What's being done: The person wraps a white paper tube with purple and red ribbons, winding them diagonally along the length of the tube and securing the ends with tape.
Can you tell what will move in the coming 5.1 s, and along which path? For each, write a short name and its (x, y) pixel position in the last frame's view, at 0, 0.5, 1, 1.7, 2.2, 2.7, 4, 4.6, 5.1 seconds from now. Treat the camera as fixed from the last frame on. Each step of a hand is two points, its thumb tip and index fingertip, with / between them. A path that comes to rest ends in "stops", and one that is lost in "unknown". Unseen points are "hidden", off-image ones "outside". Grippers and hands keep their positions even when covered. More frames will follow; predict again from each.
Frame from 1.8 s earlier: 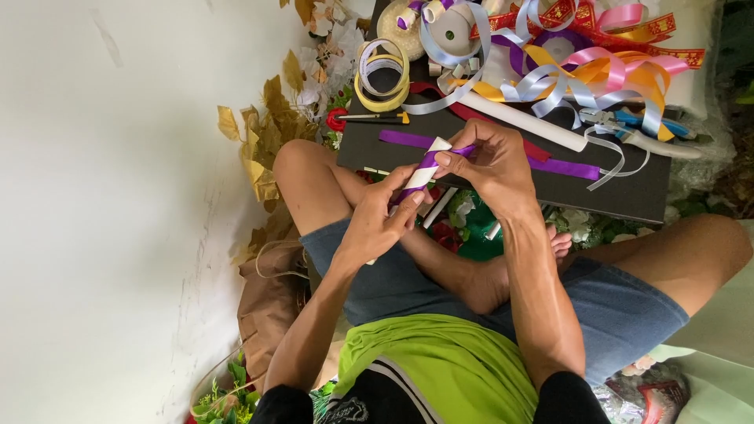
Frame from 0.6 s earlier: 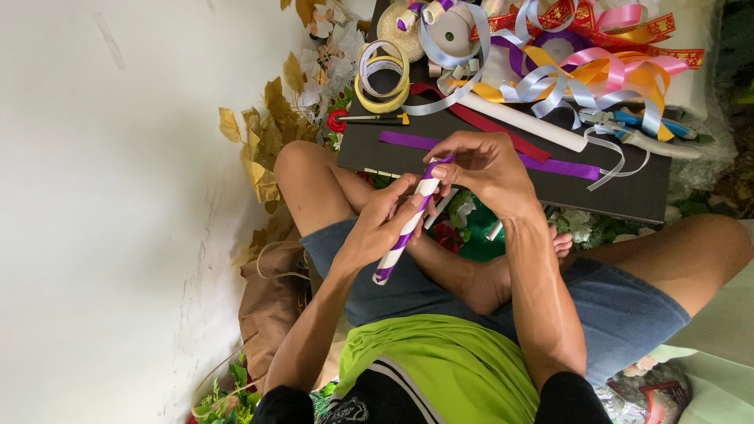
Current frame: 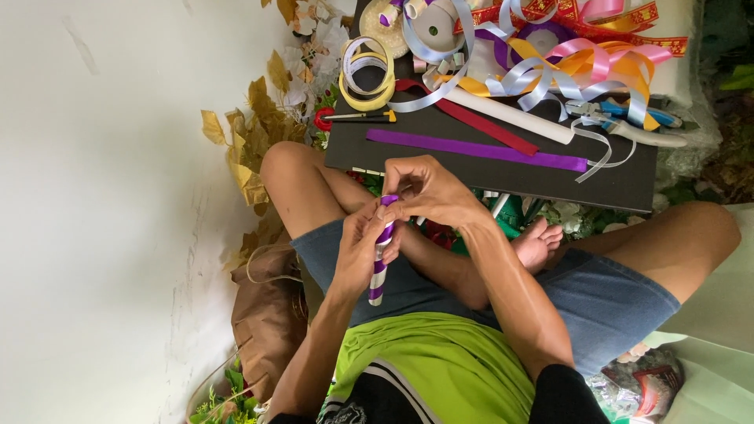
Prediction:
white paper tube wrapped in purple ribbon: (383, 247) (359, 251) (368, 257) (386, 217) (388, 219) (380, 260) (380, 264) (387, 259) (386, 261)
small piece of masking tape: hidden (419, 179) (419, 182) (402, 213) (398, 226) (407, 206) hidden (405, 209) (398, 213)
left hand: (385, 207)/(398, 222) (344, 200)/(368, 215) (362, 207)/(382, 222) (387, 211)/(403, 224) (390, 215)/(400, 235) (391, 210)/(410, 225) (393, 206)/(407, 228) stops
right hand: (378, 217)/(391, 201) (434, 188)/(429, 171) (424, 177)/(428, 186) (409, 205)/(401, 191) (403, 221)/(392, 205) (415, 206)/(408, 193) (413, 226)/(395, 213) (412, 199)/(409, 209) (404, 203)/(403, 211)

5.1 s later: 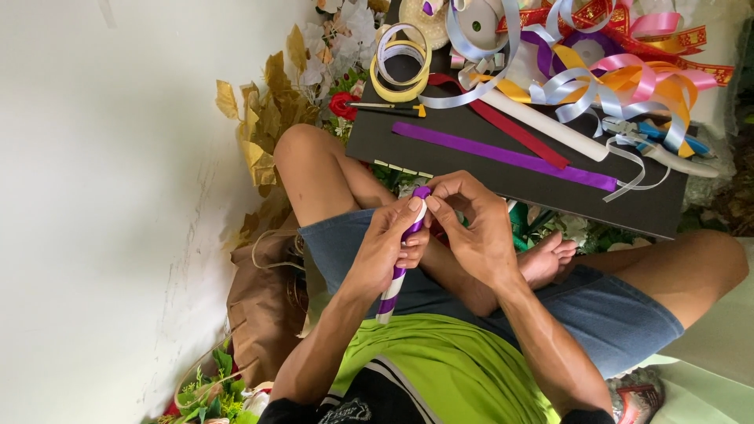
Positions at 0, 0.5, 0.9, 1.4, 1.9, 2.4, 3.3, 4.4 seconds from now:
white paper tube wrapped in purple ribbon: (403, 256) (401, 256) (411, 264) (412, 198) (401, 168) (390, 174) (383, 181) (385, 193)
small piece of masking tape: (423, 207) (423, 208) (435, 214) (388, 140) (361, 113) (353, 121) (340, 127) (348, 142)
left hand: (418, 198)/(429, 222) (419, 200)/(429, 224) (429, 207)/(440, 233) (386, 151)/(407, 153) (395, 166)/(413, 151) (383, 171)/(397, 161) (382, 177)/(397, 165) (379, 187)/(393, 182)
right hand: (431, 198)/(429, 206) (429, 198)/(433, 206) (441, 207)/(440, 185) (442, 232)/(416, 234) (494, 182)/(501, 168) (556, 153)/(559, 146) (604, 122)/(607, 112) (581, 143)/(580, 138)

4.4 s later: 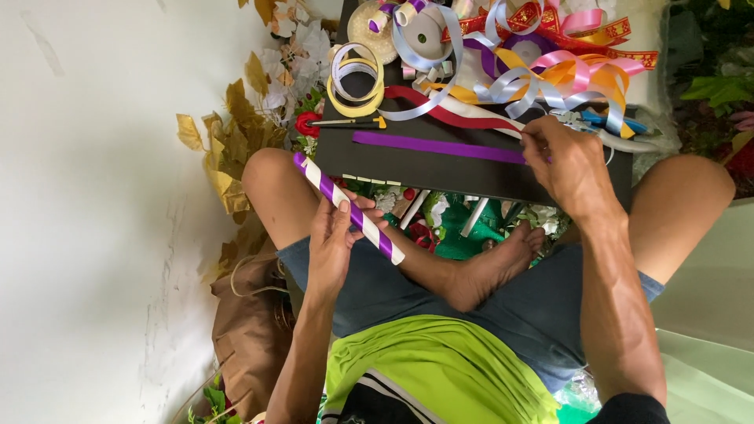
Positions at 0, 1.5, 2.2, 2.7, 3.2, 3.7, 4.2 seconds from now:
white paper tube wrapped in purple ribbon: (349, 208) (367, 229) (351, 209) (404, 240) (415, 253) (414, 222) (422, 269)
dark red ribbon strip: (457, 119) (421, 187) (404, 232) (408, 256) (418, 268) (411, 296) (400, 262)
left hand: (342, 203)/(356, 197) (377, 241)/(369, 244) (354, 195)/(357, 170) (391, 221)/(389, 172) (396, 219)/(398, 190) (392, 203)/(388, 184) (409, 236)/(405, 194)
right hand: (526, 138)/(524, 134) (427, 166)/(420, 172) (438, 203)/(420, 205) (394, 210)/(382, 210) (400, 209)/(393, 204) (407, 288)/(400, 293) (410, 229)/(401, 222)

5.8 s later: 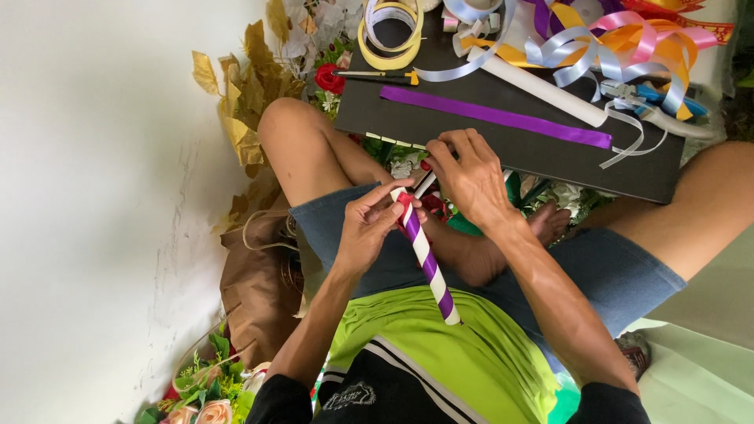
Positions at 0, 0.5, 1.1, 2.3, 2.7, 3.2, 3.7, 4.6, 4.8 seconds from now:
white paper tube wrapped in purple ribbon: (425, 257) (412, 281) (412, 320) (412, 333) (415, 332) (416, 334) (434, 258) (471, 221) (477, 222)
dark red ribbon strip: (406, 212) (397, 224) (406, 262) (410, 276) (415, 278) (417, 278) (402, 237) (444, 190) (450, 192)
small piece of masking tape: (418, 146) (413, 146) (418, 246) (421, 261) (423, 259) (425, 265) (411, 196) hidden hidden
left hand: (406, 205)/(412, 179) (401, 217)/(413, 188) (415, 262)/(434, 230) (416, 275)/(437, 213) (424, 277)/(430, 191) (427, 283)/(440, 192) (414, 208)/(393, 144) (438, 193)/(445, 190) (441, 199)/(449, 194)
right hand: (433, 151)/(434, 147) (435, 141)/(428, 147) (455, 246)/(432, 251) (460, 238)/(442, 225) (418, 262)/(408, 253) (445, 262)/(412, 253) (445, 252)/(424, 222) (474, 220)/(462, 231) (484, 219)/(470, 232)

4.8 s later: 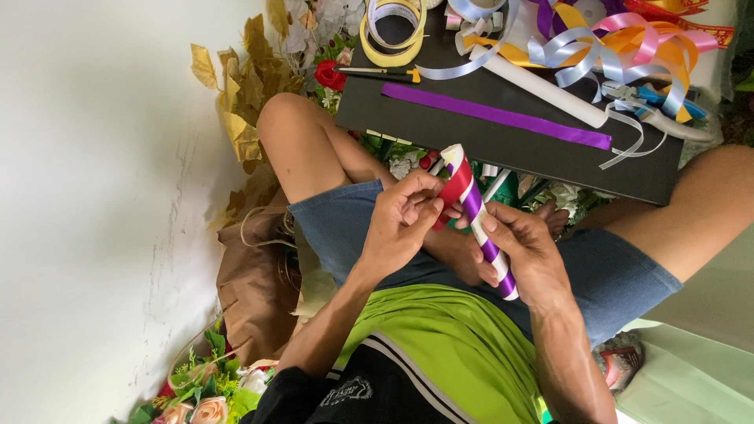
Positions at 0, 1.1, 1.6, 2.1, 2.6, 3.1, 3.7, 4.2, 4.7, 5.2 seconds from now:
white paper tube wrapped in purple ribbon: (479, 221) (502, 215) (500, 218) (490, 206) (494, 208) (494, 217) (488, 207) stops
dark red ribbon strip: (452, 191) (483, 174) (483, 177) (476, 175) (482, 175) (484, 178) (476, 181) (482, 182) stops
left hand: (444, 197)/(452, 192) (481, 186)/(475, 196) (483, 184)/(475, 196) (478, 180)/(472, 187) (484, 183)/(478, 191) (488, 180)/(481, 198) (479, 180)/(475, 194) (487, 185)/(481, 196) stops
right hand: (487, 219)/(472, 232) (509, 214)/(490, 228) (510, 213)/(482, 220) (474, 219)/(500, 151) (479, 223)/(502, 158) (478, 226)/(498, 156) (472, 220)/(486, 165) (478, 221)/(499, 167) (476, 216)/(494, 167) (480, 220)/(503, 169)

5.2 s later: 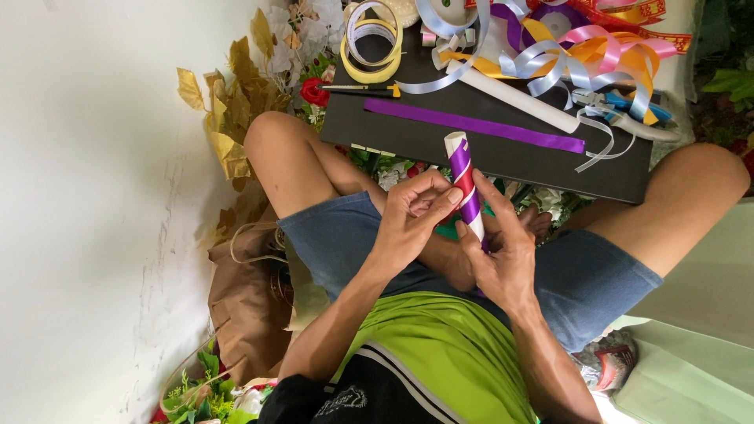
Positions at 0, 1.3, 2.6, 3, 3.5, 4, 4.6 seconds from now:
white paper tube wrapped in purple ribbon: (470, 210) (461, 211) (480, 145) (480, 153) (479, 156) (481, 150) (423, 79)
dark red ribbon strip: (463, 186) (455, 184) (421, 173) (421, 180) (427, 182) (432, 179) (391, 150)
left hand: (466, 190)/(464, 203) (453, 199)/(459, 207) (418, 181)/(414, 162) (419, 188)/(415, 170) (414, 182)/(415, 176) (412, 179)/(418, 184) (420, 178)/(388, 124)
right hand: (464, 226)/(482, 177) (461, 189)/(449, 160) (465, 185)/(473, 163) (446, 183)/(451, 189) (440, 182)/(447, 185) (441, 177)/(451, 180) (393, 142)/(399, 142)

